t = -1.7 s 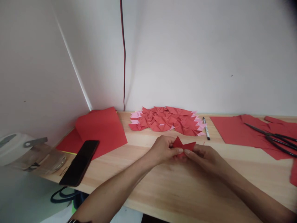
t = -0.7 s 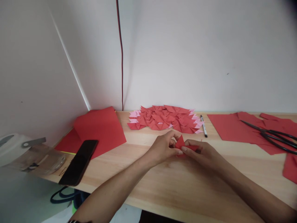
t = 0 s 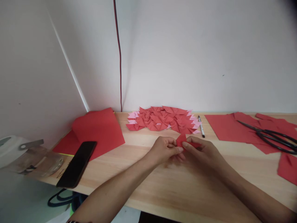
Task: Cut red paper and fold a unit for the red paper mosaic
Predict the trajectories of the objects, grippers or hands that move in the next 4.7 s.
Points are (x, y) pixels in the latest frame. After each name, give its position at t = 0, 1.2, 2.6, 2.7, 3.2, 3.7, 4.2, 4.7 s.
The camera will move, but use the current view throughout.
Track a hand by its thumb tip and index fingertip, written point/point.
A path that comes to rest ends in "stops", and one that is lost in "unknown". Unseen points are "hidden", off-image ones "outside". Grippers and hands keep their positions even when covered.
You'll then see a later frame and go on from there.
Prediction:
small folded red paper piece: (181, 141) (187, 154) (185, 145) (187, 148) (190, 155) (187, 144) stops
left hand: (188, 149)/(181, 151) (184, 154)/(180, 161) (182, 148)/(178, 154) (181, 149)/(179, 155) (182, 152)/(178, 159) (180, 145)/(177, 152) (181, 147)/(178, 151) (182, 147)/(178, 153)
right hand: (183, 142)/(184, 150) (181, 145)/(185, 152) (183, 143)/(186, 153) (182, 145)/(184, 150) (184, 143)/(189, 152) (187, 139)/(190, 151) (182, 148)/(188, 156) (183, 151)/(190, 155)

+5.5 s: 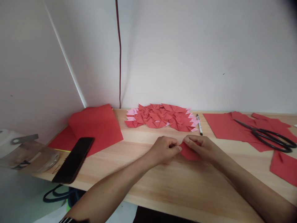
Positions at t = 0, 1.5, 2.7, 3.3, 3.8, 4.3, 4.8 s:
small folded red paper piece: (188, 152) (190, 158) (185, 139) (188, 146) (189, 157) (181, 133) (182, 135)
left hand: (181, 148)/(175, 153) (183, 153)/(177, 157) (180, 143)/(178, 148) (184, 151)/(179, 154) (183, 154)/(176, 157) (179, 136)/(176, 142) (180, 141)/(178, 146)
right hand: (183, 140)/(190, 149) (183, 144)/(188, 153) (181, 147)/(188, 153) (181, 149)/(193, 155) (182, 143)/(189, 153) (185, 138)/(181, 136) (185, 139)/(183, 145)

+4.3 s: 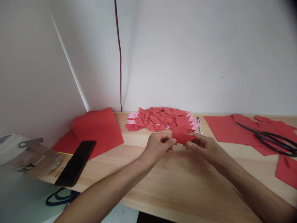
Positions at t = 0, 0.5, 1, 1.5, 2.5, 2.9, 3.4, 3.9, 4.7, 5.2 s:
small folded red paper piece: (181, 136) (182, 138) (194, 157) (187, 142) (189, 151) (182, 138) (186, 143) (183, 142) (190, 166) (189, 169)
left hand: (178, 140)/(175, 146) (180, 144)/(178, 150) (177, 149)/(186, 145) (182, 147)/(177, 155) (185, 152)/(179, 158) (179, 142)/(176, 149) (183, 148)/(178, 154) (181, 147)/(177, 153) (182, 160)/(178, 164) (181, 161)/(179, 164)
right hand: (184, 142)/(181, 139) (184, 143)/(183, 148) (196, 149)/(191, 144) (187, 145)/(185, 149) (187, 139)/(190, 151) (189, 139)/(185, 136) (181, 147)/(185, 159) (183, 145)/(191, 160) (181, 154)/(191, 162) (181, 157)/(192, 164)

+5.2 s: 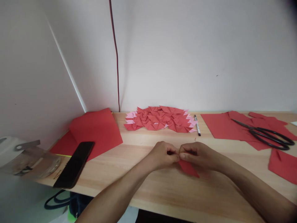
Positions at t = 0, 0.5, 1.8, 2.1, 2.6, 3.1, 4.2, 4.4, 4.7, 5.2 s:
small folded red paper piece: (187, 166) (185, 164) (185, 160) (185, 159) (185, 158) (186, 158) (178, 136) (179, 139) (185, 147) (187, 151)
left hand: (180, 158)/(177, 162) (178, 155)/(174, 159) (179, 150)/(176, 156) (179, 149)/(175, 155) (179, 149)/(175, 156) (179, 154)/(176, 162) (174, 137)/(174, 145) (176, 141)/(174, 148) (179, 144)/(179, 156) (183, 153)/(181, 160)
right hand: (180, 154)/(190, 161) (179, 150)/(190, 158) (181, 153)/(193, 159) (180, 152)/(192, 157) (182, 151)/(192, 157) (182, 153)/(193, 158) (196, 133)/(190, 126) (186, 145)/(179, 139) (185, 147)/(183, 147) (181, 143)/(184, 150)

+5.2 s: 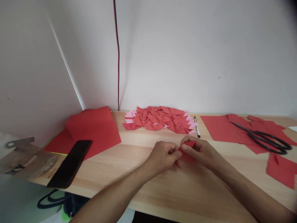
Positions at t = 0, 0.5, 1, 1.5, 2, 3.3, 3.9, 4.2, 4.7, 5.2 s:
small folded red paper piece: (187, 152) (182, 141) (179, 138) (179, 138) (180, 140) (182, 140) (183, 144) (180, 139) (179, 135) (178, 135)
left hand: (183, 155)/(180, 162) (181, 145)/(178, 151) (178, 142)/(177, 146) (182, 143)/(175, 145) (185, 148)/(177, 146) (182, 148)/(180, 147) (184, 152)/(180, 153) (183, 146)/(179, 149) (180, 142)/(175, 148) (180, 143)/(177, 148)
right hand: (181, 145)/(183, 151) (196, 134)/(188, 131) (187, 147)/(182, 145) (186, 145)/(184, 145) (185, 144)/(187, 148) (181, 146)/(182, 150) (182, 149)/(183, 154) (185, 140)/(186, 148) (179, 141)/(179, 142) (179, 142)/(181, 146)

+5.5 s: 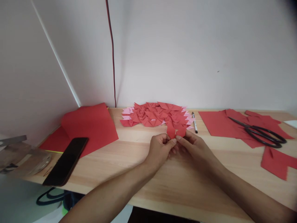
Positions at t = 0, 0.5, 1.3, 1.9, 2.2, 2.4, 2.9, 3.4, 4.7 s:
small folded red paper piece: (176, 131) (178, 130) (182, 137) (179, 136) (179, 136) (180, 137) (178, 137) (175, 136) (174, 137)
left hand: (178, 140)/(176, 145) (180, 140)/(178, 146) (180, 143)/(181, 141) (181, 143)/(178, 143) (179, 142)/(177, 141) (179, 144)/(177, 143) (177, 144)/(176, 146) (177, 141)/(173, 137) (178, 142)/(173, 141)
right hand: (176, 136)/(177, 140) (178, 135)/(180, 142) (182, 138)/(185, 146) (178, 139)/(178, 145) (180, 142)/(179, 148) (181, 146)/(179, 150) (176, 146)/(178, 152) (175, 142)/(176, 149) (174, 146)/(176, 151)

